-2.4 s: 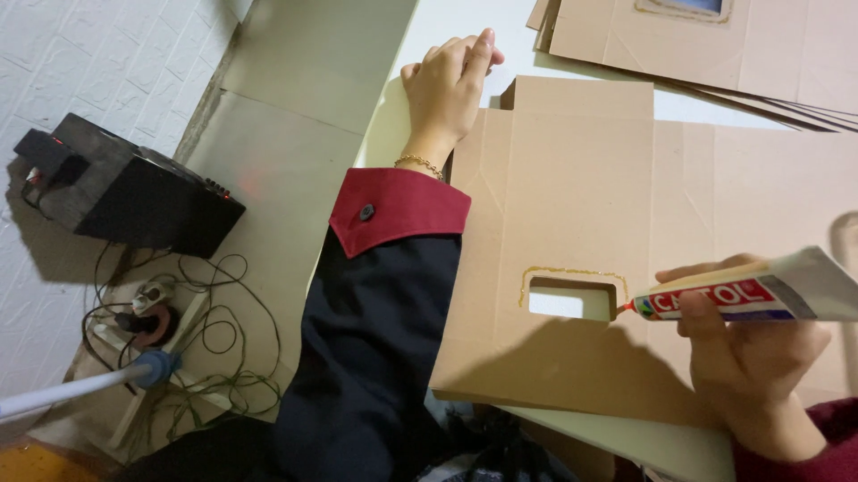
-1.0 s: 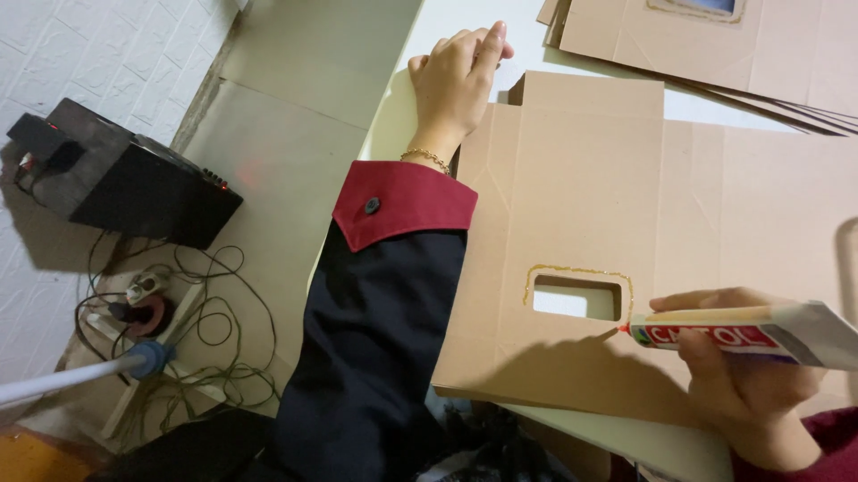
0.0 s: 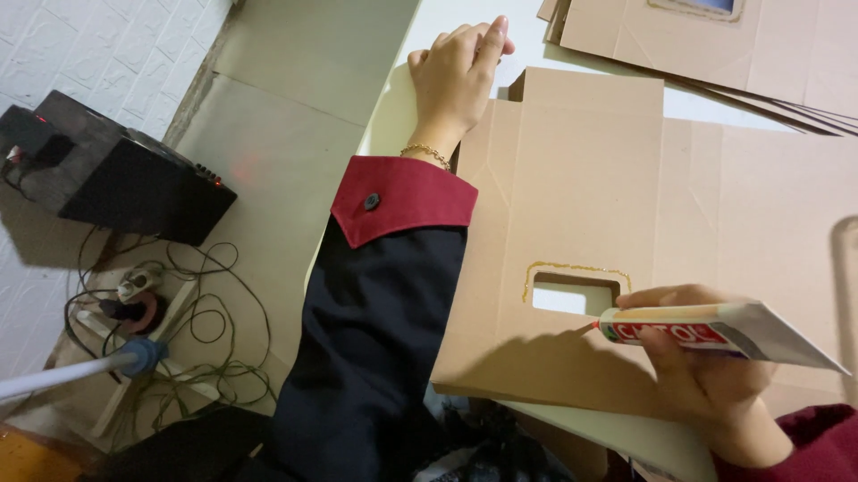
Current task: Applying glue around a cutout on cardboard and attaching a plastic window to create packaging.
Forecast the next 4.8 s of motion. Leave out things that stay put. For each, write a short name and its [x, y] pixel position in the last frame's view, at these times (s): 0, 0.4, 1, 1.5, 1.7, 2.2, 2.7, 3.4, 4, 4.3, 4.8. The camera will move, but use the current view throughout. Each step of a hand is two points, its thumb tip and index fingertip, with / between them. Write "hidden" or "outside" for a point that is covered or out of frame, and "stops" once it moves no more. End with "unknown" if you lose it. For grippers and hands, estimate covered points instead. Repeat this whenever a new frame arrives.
Castol glue tube with red nozzle: [711, 332] [698, 335] [681, 330] [694, 330] [701, 330] [718, 332] [726, 334] [677, 323] [667, 333] [654, 328] [659, 335]
right hand: [640, 326]/[642, 314] [629, 330]/[626, 323] [617, 328]/[618, 316] [628, 326]/[632, 319] [635, 321]/[636, 313] [653, 319]/[669, 321] [666, 321]/[685, 324] [614, 330]/[609, 326] [602, 329]/[594, 308] [590, 329]/[583, 311] [597, 336]/[604, 315]

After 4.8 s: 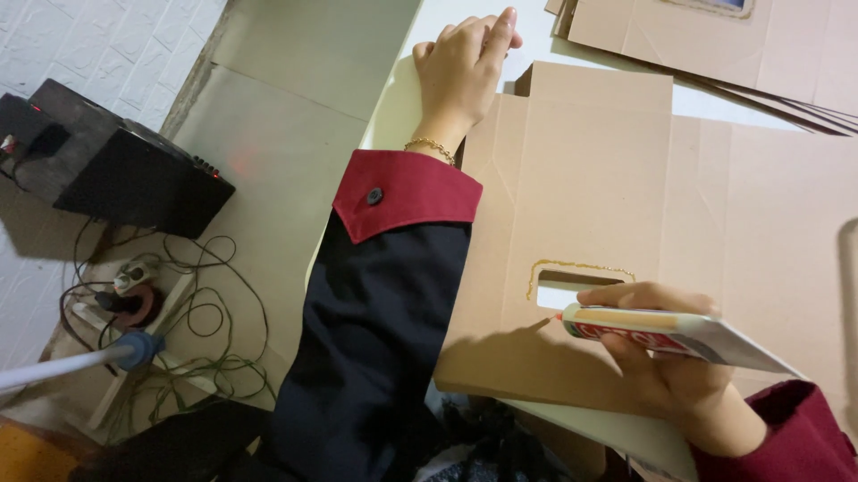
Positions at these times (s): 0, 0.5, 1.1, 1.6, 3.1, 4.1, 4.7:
Castol glue tube with red nozzle: [668, 333] [642, 328] [654, 325] [636, 327] [616, 307] [630, 318] [617, 315]
right hand: [604, 334]/[611, 313] [583, 331]/[579, 323] [594, 327]/[617, 295] [575, 330]/[578, 317] [557, 308]/[554, 295] [567, 317]/[571, 305] [559, 321]/[569, 299]

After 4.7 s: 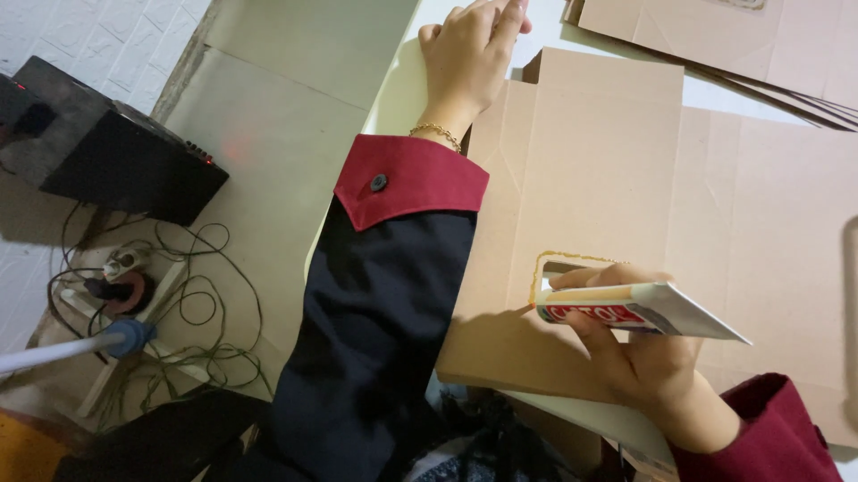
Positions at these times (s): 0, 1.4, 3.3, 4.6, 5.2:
Castol glue tube with red nozzle: [630, 308] outside outside outside outside
left hand: outside/[527, 43] outside/[529, 40] outside/[552, 26] outside/[547, 32] outside/[547, 33]
right hand: [570, 313]/[581, 291] outside/[840, 240] outside outside outside

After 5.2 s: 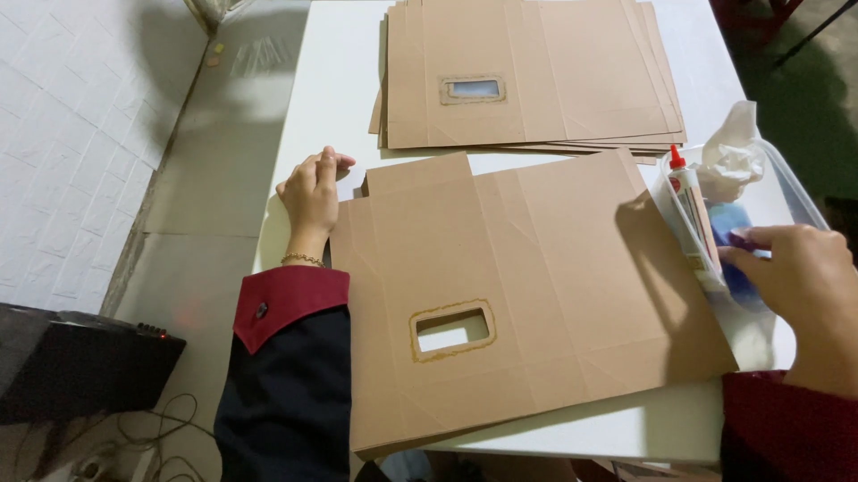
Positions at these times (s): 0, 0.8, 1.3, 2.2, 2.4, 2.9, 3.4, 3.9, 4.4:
clear plastic window film: hidden hidden [512, 276] [465, 310] [439, 318] [433, 323] [440, 333] stops
left hand: [328, 148]/[356, 168] [318, 146]/[354, 167] [487, 281]/[488, 273] [414, 321]/[411, 333] [391, 309]/[385, 321] [390, 314]/[385, 326] [365, 306]/[373, 304] [385, 346]/[385, 317] [395, 357]/[388, 327]
right hand: [723, 250]/[741, 238] outside [528, 276]/[536, 262] [508, 285]/[502, 266] [482, 299]/[474, 290] [482, 300]/[469, 287] [480, 316]/[468, 302] stops

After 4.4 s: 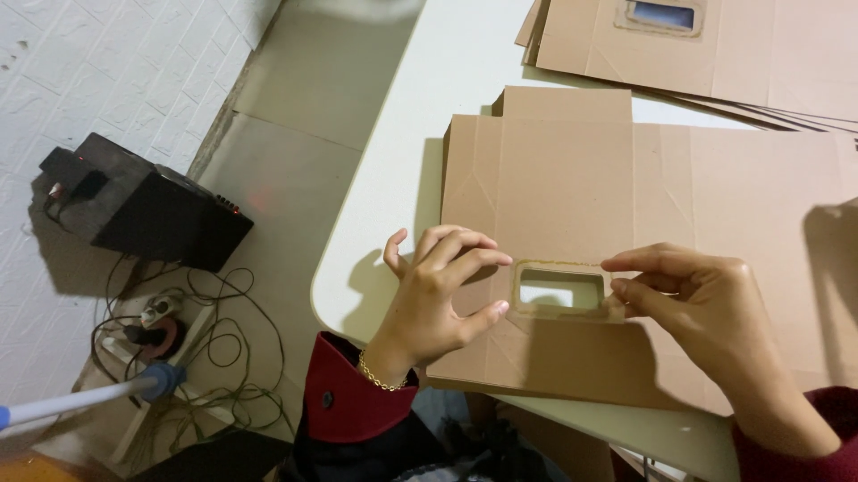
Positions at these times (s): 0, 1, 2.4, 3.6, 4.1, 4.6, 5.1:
right hand: [613, 287]/[605, 269] [611, 287]/[603, 269] [617, 283]/[616, 264] [561, 301]/[550, 261] [602, 296]/[576, 268] [632, 301]/[615, 274] [627, 310]/[617, 280]

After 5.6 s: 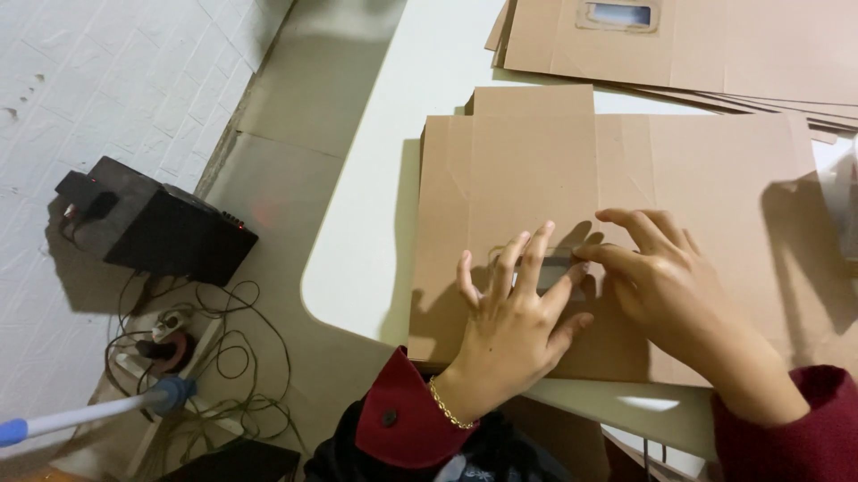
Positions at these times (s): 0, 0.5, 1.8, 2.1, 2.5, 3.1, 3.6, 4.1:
left hand: [588, 318]/[578, 276] [595, 357]/[584, 305] [516, 342]/[506, 287] [499, 321]/[492, 272] [501, 306]/[497, 262] [504, 347]/[494, 301] [472, 354]/[459, 308] [444, 352]/[416, 308]
right hand: [615, 267]/[579, 254] [623, 268]/[583, 252] [581, 287]/[580, 261] [582, 289]/[577, 260] [582, 288]/[580, 260] [581, 287]/[579, 261] [611, 278]/[618, 240] [797, 399]/outside

